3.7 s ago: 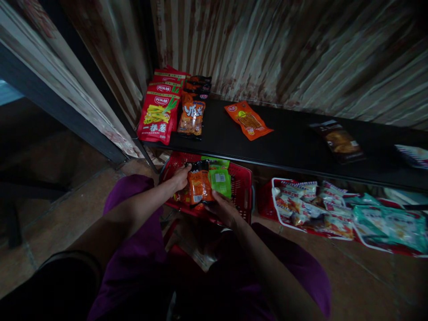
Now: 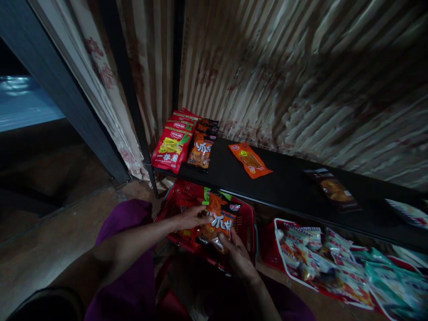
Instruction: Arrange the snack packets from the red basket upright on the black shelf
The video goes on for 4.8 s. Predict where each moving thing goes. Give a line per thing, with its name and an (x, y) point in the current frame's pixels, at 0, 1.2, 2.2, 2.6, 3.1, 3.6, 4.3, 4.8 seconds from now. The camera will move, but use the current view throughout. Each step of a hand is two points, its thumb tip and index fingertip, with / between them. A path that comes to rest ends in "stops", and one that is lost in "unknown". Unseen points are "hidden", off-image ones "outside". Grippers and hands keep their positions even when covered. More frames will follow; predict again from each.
orange and black snack packet: (217, 224) (204, 156) stops
left hand: (213, 220)/(212, 213) (197, 165)/(194, 151) stops
right hand: (220, 233)/(219, 220) (204, 168)/(212, 162) (203, 164)/(212, 157) (202, 164)/(213, 156) (205, 155)/(210, 150) (206, 155)/(210, 152) unknown

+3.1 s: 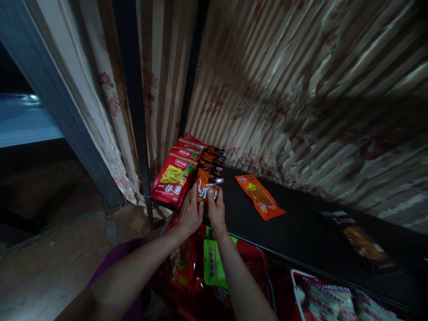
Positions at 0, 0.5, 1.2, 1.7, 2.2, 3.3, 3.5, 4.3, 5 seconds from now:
left hand: (201, 202)/(196, 184) (203, 202)/(196, 185) (203, 202)/(196, 185) (205, 203)/(199, 185) (205, 203)/(206, 188) (208, 184)/(203, 171) (207, 184)/(202, 171) (207, 183)/(201, 169) (207, 192)/(203, 175)

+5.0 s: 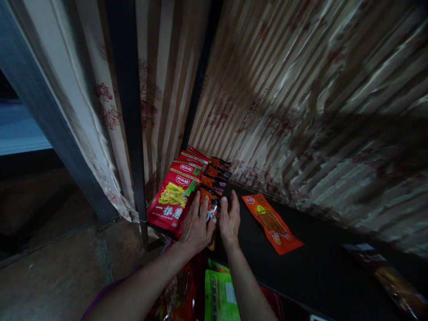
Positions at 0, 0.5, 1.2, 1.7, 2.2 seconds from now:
right hand: (226, 198)/(233, 190) (210, 177)/(207, 181) (213, 178)/(212, 178) (238, 188)/(231, 184) (235, 197)/(232, 190)

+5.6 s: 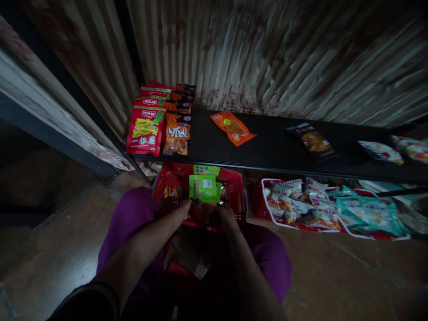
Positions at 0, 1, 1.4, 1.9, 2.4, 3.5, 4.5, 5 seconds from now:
orange and black snack packet: (204, 212) (194, 207) (198, 230) (204, 231) (207, 233) (218, 199) (207, 187) (211, 188)
left hand: (196, 198)/(197, 201) (187, 184)/(188, 186) (203, 201)/(203, 204) (205, 197)/(200, 202) (201, 194)/(196, 201) (202, 207)/(200, 205) (199, 215)/(193, 209) (194, 210)/(194, 209)
right hand: (212, 206)/(213, 206) (212, 223)/(212, 215) (215, 210)/(212, 199) (221, 202)/(224, 200) (226, 200)/(225, 200) (223, 215)/(223, 202) (214, 222)/(220, 213) (215, 225)/(221, 216)

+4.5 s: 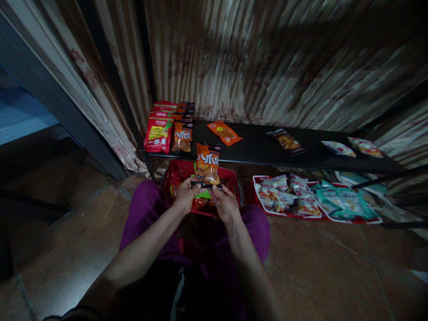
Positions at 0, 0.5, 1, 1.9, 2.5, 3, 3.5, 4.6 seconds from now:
orange and black snack packet: (207, 165) (210, 166) (203, 168) (199, 185) (203, 187) (203, 190) (201, 191) (210, 177)
left hand: (203, 184)/(199, 181) (199, 182)/(199, 181) (204, 178)/(198, 167) (200, 189)/(199, 180) (199, 191)/(200, 183) (199, 181)/(200, 178) (198, 167)/(196, 166) (205, 185)/(204, 182)
right hand: (213, 186)/(217, 183) (214, 189)/(217, 185) (210, 191)/(211, 183) (216, 177)/(215, 173) (214, 169)/(216, 171) (212, 169)/(215, 172) (215, 170)/(211, 173) (216, 180)/(218, 177)

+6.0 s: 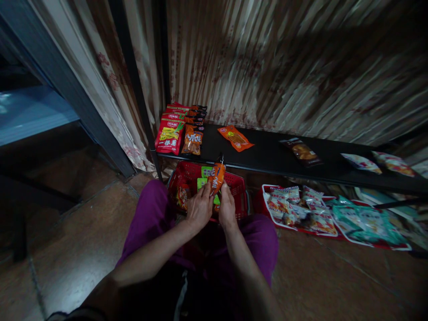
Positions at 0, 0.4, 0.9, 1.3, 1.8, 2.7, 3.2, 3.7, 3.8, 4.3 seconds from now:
orange and black snack packet: (217, 177) (218, 177) (219, 182) (214, 185) (212, 183) (220, 173) (218, 156) (223, 129) (223, 127) (221, 122)
left hand: (212, 198)/(212, 182) (219, 213)/(224, 193) (202, 192)/(204, 184) (208, 180)/(208, 181) (208, 178)/(207, 179) (215, 178)/(210, 167) (214, 163)/(209, 152) (219, 137)/(214, 127) (219, 133)/(215, 123) (217, 128)/(214, 120)
right hand: (225, 185)/(218, 179) (222, 186)/(221, 181) (226, 188)/(221, 185) (221, 191)/(218, 187) (212, 198)/(217, 187) (216, 190)/(225, 175) (218, 169)/(225, 158) (221, 141)/(230, 133) (221, 138)/(231, 131) (219, 132)/(228, 125)

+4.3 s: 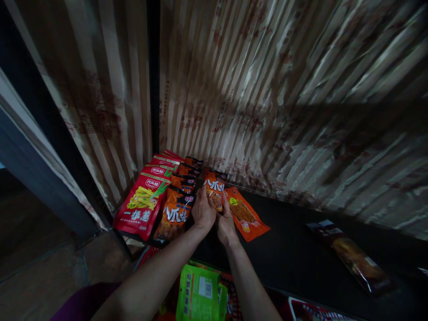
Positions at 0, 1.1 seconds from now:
orange and black snack packet: (215, 191) (209, 181)
right hand: (210, 209)/(225, 194) (210, 193)/(211, 185)

